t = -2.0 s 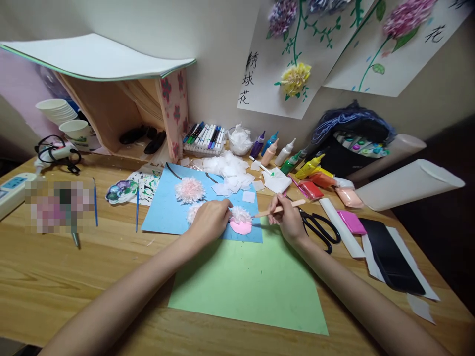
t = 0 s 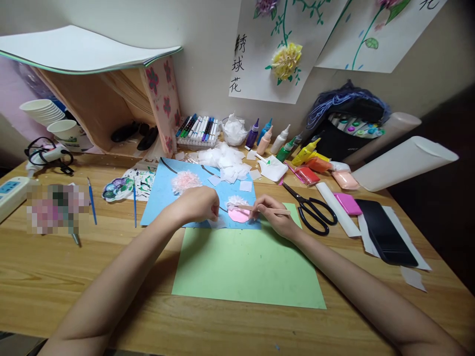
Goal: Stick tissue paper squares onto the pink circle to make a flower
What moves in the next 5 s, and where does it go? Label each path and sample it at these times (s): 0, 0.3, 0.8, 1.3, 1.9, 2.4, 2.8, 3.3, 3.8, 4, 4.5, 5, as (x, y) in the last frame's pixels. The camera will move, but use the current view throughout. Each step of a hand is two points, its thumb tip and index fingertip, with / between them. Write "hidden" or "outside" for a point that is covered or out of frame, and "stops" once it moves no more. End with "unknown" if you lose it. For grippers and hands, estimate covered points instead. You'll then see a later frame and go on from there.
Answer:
wooden sculpting stick: (261, 210) (262, 210) (263, 215) (258, 216) (264, 214) (258, 219) (256, 213) (247, 191) (245, 194) (248, 191) (244, 193) (252, 198)
white tissue paper square: (217, 220) (225, 211) (222, 188) (231, 223) (236, 211) (236, 212) (234, 206) stops
left hand: (214, 219)/(215, 219) (222, 205)/(220, 205) (221, 187)/(215, 189) (228, 219)/(228, 220) (228, 206)/(231, 208) (229, 204)/(230, 206) (223, 202)/(226, 206) stops
right hand: (257, 205)/(255, 212) (257, 206)/(254, 212) (261, 208)/(255, 220) (253, 215)/(247, 221) (263, 210)/(254, 218) (254, 217)/(248, 222) (253, 206)/(248, 217) (238, 178)/(241, 198) (231, 186)/(241, 203) (237, 195)/(241, 206) (238, 197)/(235, 202) (254, 203)/(240, 207)

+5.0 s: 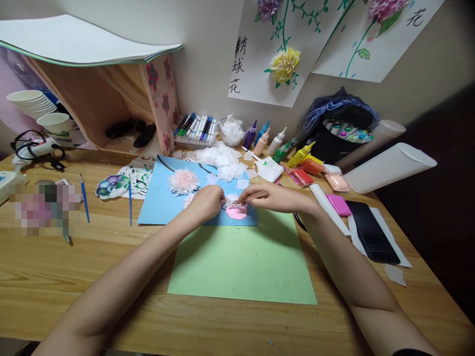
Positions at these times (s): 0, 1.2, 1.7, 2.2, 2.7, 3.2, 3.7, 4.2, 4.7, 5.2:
wooden sculpting stick: (249, 198) (251, 200) (251, 200) (247, 197) (255, 184) (271, 198) (270, 198) (266, 208) (263, 209) (259, 205)
white tissue paper square: (212, 180) (212, 180) (212, 180) (212, 180) (212, 180) (212, 174) (213, 167) (213, 159) (226, 178) (233, 220)
left hand: (221, 202)/(223, 207) (226, 203)/(222, 207) (225, 203)/(223, 206) (227, 202)/(223, 208) (226, 203)/(223, 207) (208, 175)/(204, 173) (207, 175)/(205, 176) (207, 153)/(204, 156) (224, 174)/(221, 168) (232, 216)/(233, 210)
right hand: (251, 202)/(238, 206) (249, 203)/(237, 206) (251, 202)/(238, 207) (239, 195)/(238, 208) (247, 179)/(242, 194) (270, 190)/(262, 203) (270, 190)/(262, 203) (265, 202)/(253, 212) (263, 204)/(249, 214) (259, 202)/(247, 205)

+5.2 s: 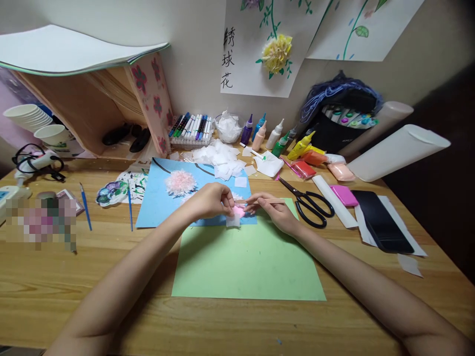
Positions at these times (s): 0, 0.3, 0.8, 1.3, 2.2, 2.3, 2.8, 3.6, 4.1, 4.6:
wooden sculpting stick: (259, 202) (260, 202) (259, 212) (258, 212) (245, 187) (247, 186) (251, 195) (252, 194) (259, 170) (268, 164)
white tissue paper square: (233, 219) (234, 207) (236, 205) (233, 201) (231, 199) (232, 199) (232, 200) (231, 200) hidden hidden
left hand: (231, 215)/(232, 209) (228, 203)/(232, 201) (227, 199)/(232, 197) (229, 191)/(230, 190) (213, 188)/(221, 186) (212, 188)/(220, 186) (214, 188)/(221, 186) (214, 188)/(222, 187) (223, 183)/(225, 185) (231, 178)/(233, 182)
right hand: (259, 199)/(247, 202) (263, 200)/(251, 203) (257, 213)/(247, 216) (255, 212)/(246, 216) (235, 187)/(238, 202) (237, 184)/(238, 198) (244, 199)/(238, 202) (252, 198)/(246, 199) (259, 171)/(252, 177) (266, 161)/(257, 168)

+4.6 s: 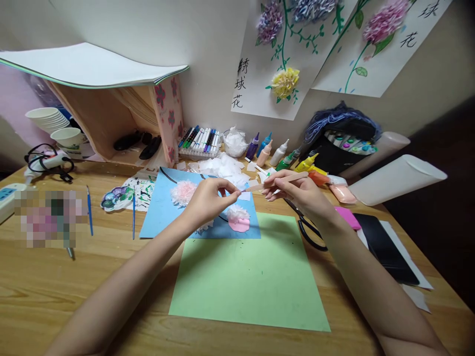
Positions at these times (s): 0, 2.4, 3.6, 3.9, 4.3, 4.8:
wooden sculpting stick: (276, 183) (298, 279) (253, 213) (254, 216) stops
left hand: (239, 193)/(240, 197) (216, 200)/(216, 204) (230, 220)/(232, 219) (229, 217)/(231, 216) (231, 213)/(230, 211) (217, 202)/(224, 202)
right hand: (275, 180)/(266, 186) (327, 327)/(290, 316) (253, 216)/(241, 217) (256, 219)/(246, 222) (251, 223)/(241, 224) (248, 219)/(240, 221)

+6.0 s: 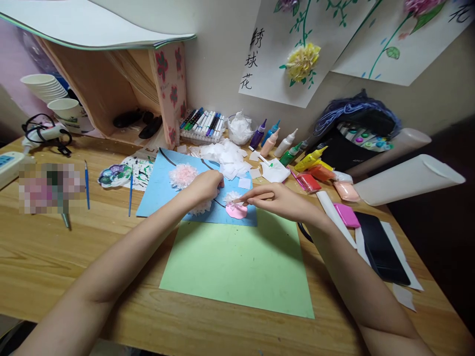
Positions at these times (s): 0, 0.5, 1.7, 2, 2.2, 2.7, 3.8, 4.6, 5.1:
wooden sculpting stick: (254, 199) (279, 175) (259, 198) (251, 202) (250, 201) (255, 196) (246, 197) (246, 198) (245, 193)
white tissue paper square: hidden hidden (226, 166) (228, 199) (228, 206) (233, 201) stops
left hand: (215, 190)/(222, 188) (220, 183)/(222, 180) (228, 162)/(228, 163) (229, 198)/(227, 200) (229, 205)/(226, 206) (227, 202)/(226, 205) (228, 199)/(227, 204) (229, 198)/(227, 203) (232, 194)/(223, 203)
right hand: (250, 201)/(239, 202) (272, 163)/(268, 181) (253, 198)/(250, 209) (242, 203)/(239, 212) (241, 202)/(238, 211) (249, 189)/(252, 208) (240, 189)/(246, 209) (239, 190)/(244, 211) (239, 182)/(243, 201)

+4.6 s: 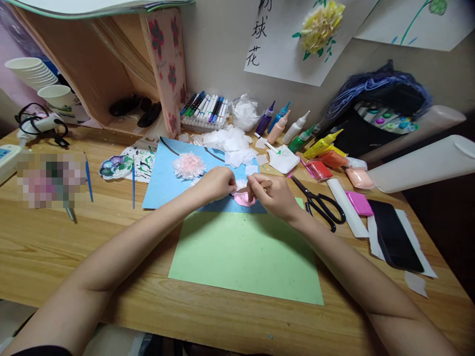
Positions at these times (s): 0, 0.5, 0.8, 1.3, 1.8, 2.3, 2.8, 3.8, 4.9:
wooden sculpting stick: (254, 187) (253, 182) (283, 168) (266, 176) (281, 172) (264, 191) (257, 186) (257, 191) (253, 182)
white tissue paper square: (252, 169) (252, 169) (252, 169) (253, 167) (248, 189) (232, 206) (232, 208) (239, 191) (239, 189)
left hand: (235, 187)/(233, 193) (238, 183)/(229, 193) (239, 180)/(229, 191) (240, 167)/(235, 178) (249, 183)/(246, 187) (232, 200)/(229, 200) (232, 201)/(231, 202) (232, 187)/(232, 189) (233, 187)/(232, 189)
right hand: (247, 178)/(252, 201) (247, 170)/(250, 191) (281, 151)/(272, 175) (261, 173)/(258, 176) (265, 173)/(266, 175) (257, 181)/(267, 202) (255, 177)/(260, 198) (251, 186)/(260, 204) (247, 178)/(243, 189)

